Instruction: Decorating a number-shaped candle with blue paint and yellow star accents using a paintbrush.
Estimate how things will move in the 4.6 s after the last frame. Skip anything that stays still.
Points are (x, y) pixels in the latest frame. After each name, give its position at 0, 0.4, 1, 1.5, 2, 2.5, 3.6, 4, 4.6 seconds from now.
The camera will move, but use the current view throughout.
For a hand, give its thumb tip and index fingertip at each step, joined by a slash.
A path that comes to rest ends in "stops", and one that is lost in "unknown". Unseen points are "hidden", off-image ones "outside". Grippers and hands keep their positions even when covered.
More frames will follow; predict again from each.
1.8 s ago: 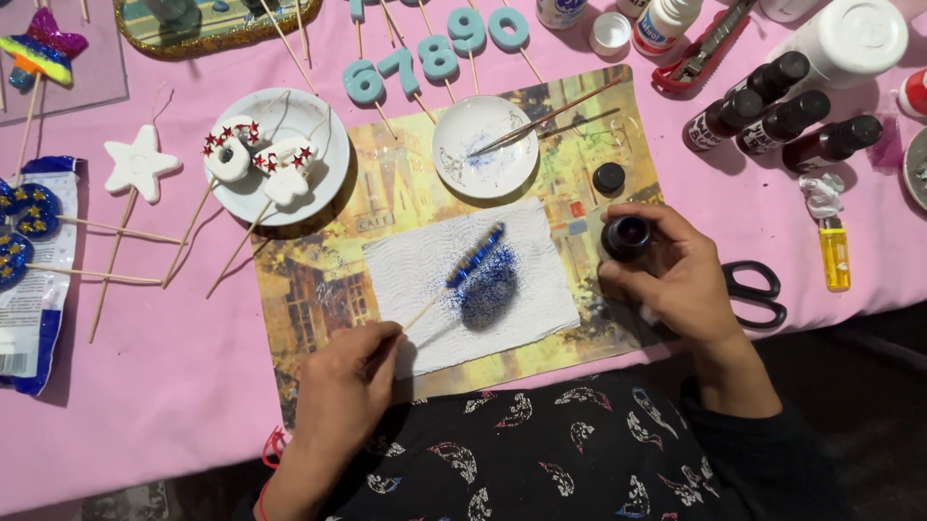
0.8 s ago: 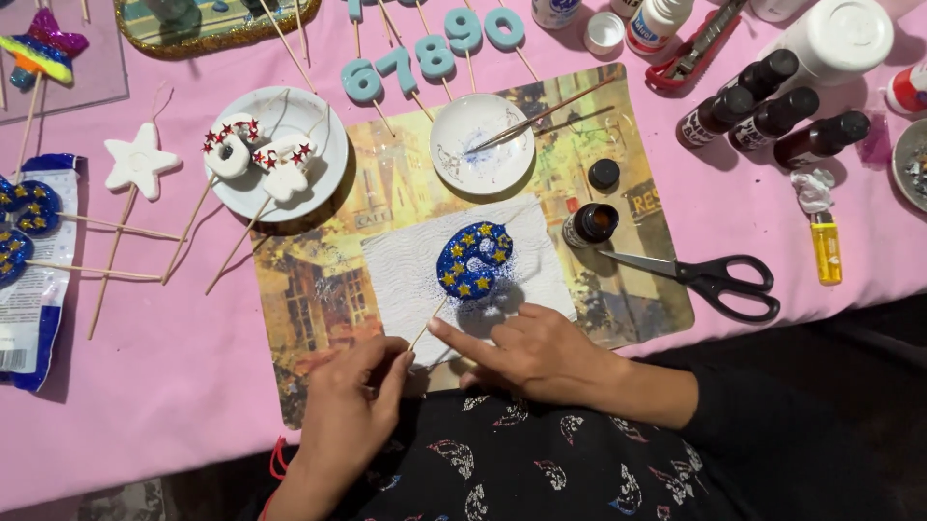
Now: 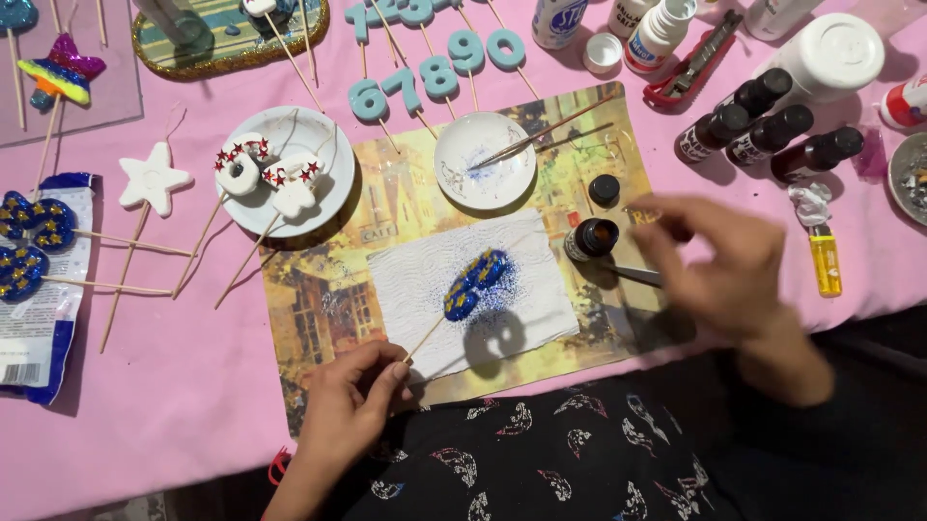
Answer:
blue number candle with yellow stars on a stick: (475, 285) (456, 283) (428, 264) (427, 258) (427, 260) (444, 275) stops
long wooden paintbrush: (543, 133) (543, 133) (554, 132) (578, 127) (597, 150) (584, 237) (587, 231) (588, 241) (593, 236)
left hand: (400, 372)/(408, 367) (396, 363)/(403, 350) (380, 346)/(385, 333) (380, 344)/(385, 332) (379, 345)/(383, 333) (390, 352)/(393, 342) stops
right hand: (632, 233)/(634, 204) (607, 145)/(608, 151) (567, 135)/(569, 129) (593, 133)/(593, 124) (630, 156)/(621, 147) (615, 248)/(613, 233) stops

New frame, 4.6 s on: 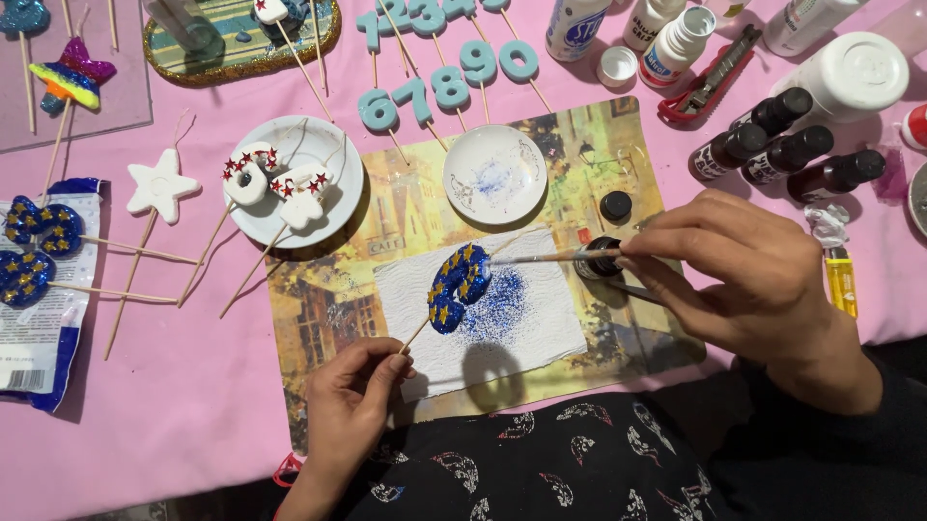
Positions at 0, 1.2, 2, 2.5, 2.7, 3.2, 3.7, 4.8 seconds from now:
blue number candle with yellow stars on a stick: (458, 288) (447, 278) (451, 284) (454, 289) (468, 294) (490, 303) stops
open dark bottle of blue glitter: (597, 259) (597, 259) (597, 259) (598, 259) (623, 276) (582, 263) (581, 265) (587, 272)
long wooden paintbrush: (608, 253) (585, 176) (557, 161) stops
left hand: (402, 363)/(407, 351) (400, 361)/(402, 347) (401, 361)/(406, 349) (411, 369)/(418, 359) (409, 369)/(416, 358) (419, 381)/(427, 374) stops
right hand: (630, 266)/(630, 249) (612, 179)/(609, 167) (660, 288)/(644, 208) (593, 290)/(594, 235) (611, 311)/(619, 241) (581, 301)/(587, 217) (586, 295)/(559, 240) (595, 303)/(561, 242)

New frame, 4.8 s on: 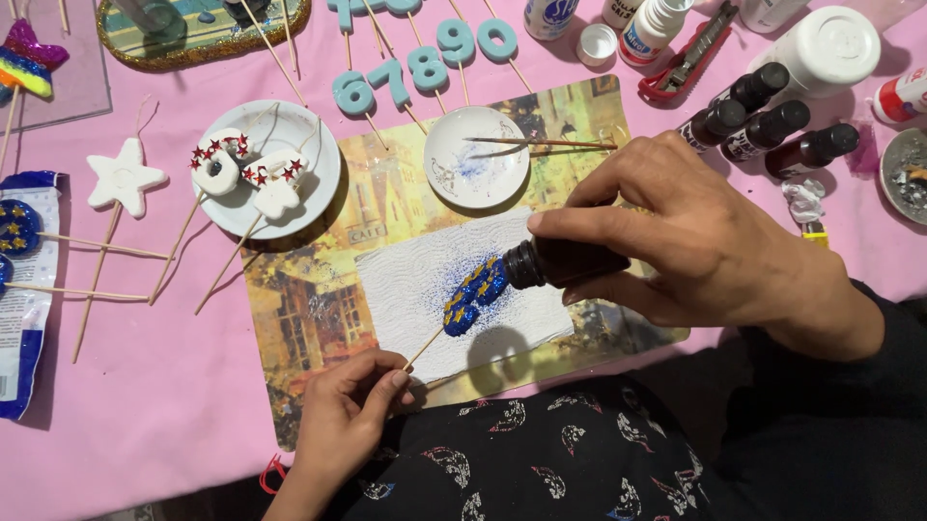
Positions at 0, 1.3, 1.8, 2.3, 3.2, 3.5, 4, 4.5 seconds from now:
blue number candle with yellow stars on a stick: (475, 297) (440, 277) (426, 263) (425, 258) (471, 289) (474, 293) (467, 302) (463, 319)
open dark bottle of blue glitter: (568, 259) (617, 257) (612, 239) stops
black-handled scissors: (726, 283) (726, 283) (672, 289) (684, 295) (497, 358) (500, 360) (602, 355) (673, 301)
left hand: (404, 377)/(411, 370) (343, 361)/(338, 339) (353, 363)/(353, 349) (367, 366)/(372, 353) (404, 393)/(406, 400) (402, 396)/(406, 402) (388, 385)/(394, 391) (384, 382)/(391, 386)
right hand: (576, 290)/(541, 229) (612, 285)/(628, 214) (656, 308)/(674, 252) (694, 306)/(696, 284) (517, 368)/(508, 337) (519, 371)/(511, 343) (622, 363)/(599, 343) (694, 308)/(681, 286)

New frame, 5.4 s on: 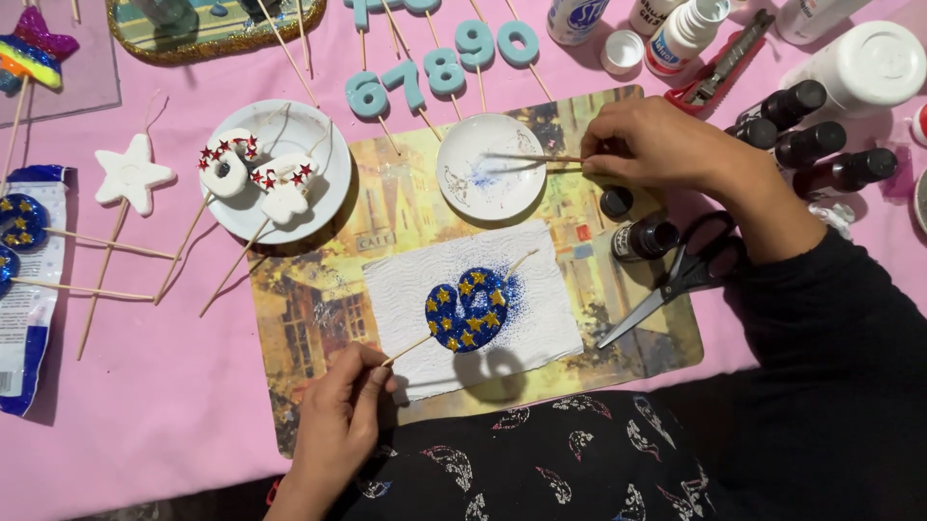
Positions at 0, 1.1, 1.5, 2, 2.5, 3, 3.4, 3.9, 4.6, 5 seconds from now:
long wooden paintbrush: (558, 159) (602, 125) (697, 106) (701, 278) (706, 290) (703, 297) (711, 294) (706, 275) (697, 290) (715, 304)
right hand: (596, 168)/(595, 158) (625, 127)/(620, 108) (786, 17)/(745, 74) (784, 284)/(730, 269) (769, 296)/(724, 285) (748, 304)/(715, 292) (783, 306)/(737, 286) (745, 282)/(708, 265) (722, 298)/(704, 285) (752, 308)/(729, 296)

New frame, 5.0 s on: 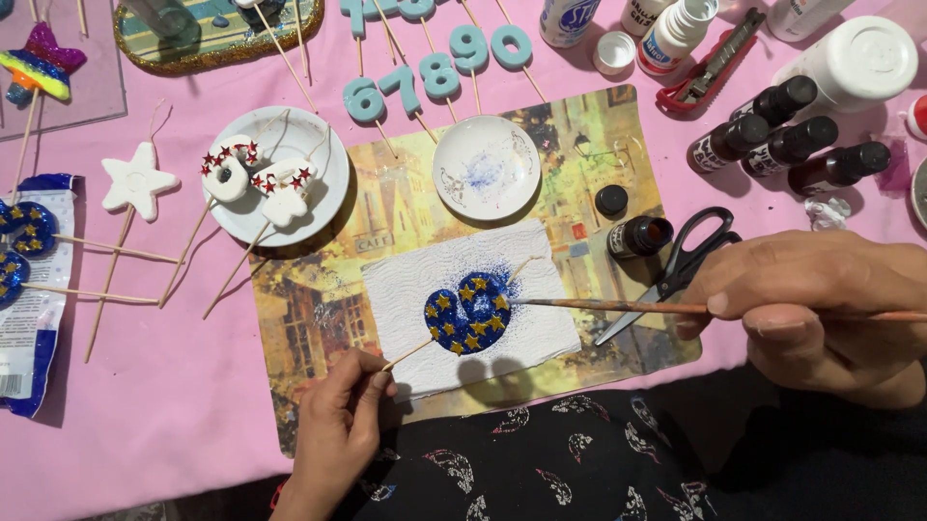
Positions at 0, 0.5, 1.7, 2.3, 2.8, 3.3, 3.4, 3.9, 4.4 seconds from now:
blue number candle with yellow stars on a stick: (466, 313) (462, 308) (438, 289) (457, 288) (471, 302) (474, 306) stops
open dark bottle of blue glitter: (637, 237) (637, 237) (637, 237) (634, 244) (557, 291) (550, 301) (547, 313) (552, 319) (553, 320)
long wooden paintbrush: (710, 310) (711, 282) (544, 158) stops
left hand: (383, 380)/(391, 378) (381, 376)/(387, 375) (385, 374)/(393, 376) (384, 368)/(390, 364) (396, 374)/(401, 379) (400, 379)/(405, 384) stops
right hand: (748, 313)/(725, 300) (873, 259)/(799, 260) (651, 244)/(683, 153) (600, 266)/(617, 183) (566, 305)/(550, 253) (563, 311)/(537, 266) (563, 316)/(539, 249) (567, 317)/(536, 269) (565, 317)/(538, 251)

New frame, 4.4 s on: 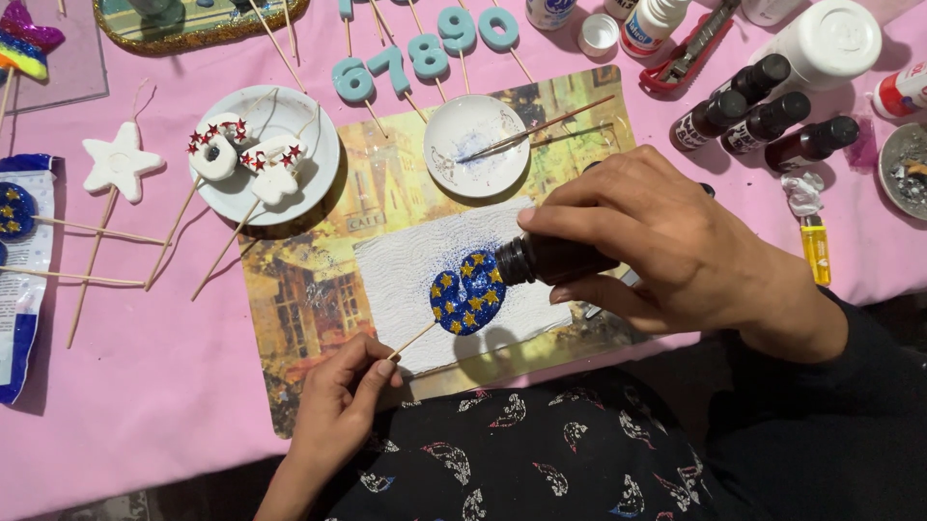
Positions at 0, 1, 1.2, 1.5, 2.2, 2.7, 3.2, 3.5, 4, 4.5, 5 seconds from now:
blue number candle with yellow stars on a stick: (468, 292) (471, 295) (471, 296) (473, 299) (473, 306) (468, 299) (461, 289) (452, 276) (430, 259) (453, 278) (436, 264)
open dark bottle of blue glitter: (558, 256) (556, 253) (556, 250) (554, 249) (558, 255) (569, 275) (635, 233) (680, 208) (684, 146) (661, 168) (661, 168)
left hand: (391, 364)/(397, 368) (393, 365)/(398, 370) (392, 367)/(397, 371) (391, 368)/(399, 372) (390, 368)/(397, 370) (389, 369)/(397, 374) (373, 365)/(379, 357) (352, 363)/(351, 340) (369, 362)/(374, 358) (384, 377)/(390, 377) (381, 361)/(388, 353)
right hand: (557, 291)/(530, 222) (553, 290)/(528, 222) (551, 284)/(530, 221) (549, 283)/(527, 221) (551, 290)/(534, 227) (562, 306)/(545, 246) (624, 290)/(639, 195) (659, 261)/(702, 173) (661, 177)/(693, 129) (655, 178)/(711, 126) (594, 112)/(582, 97)

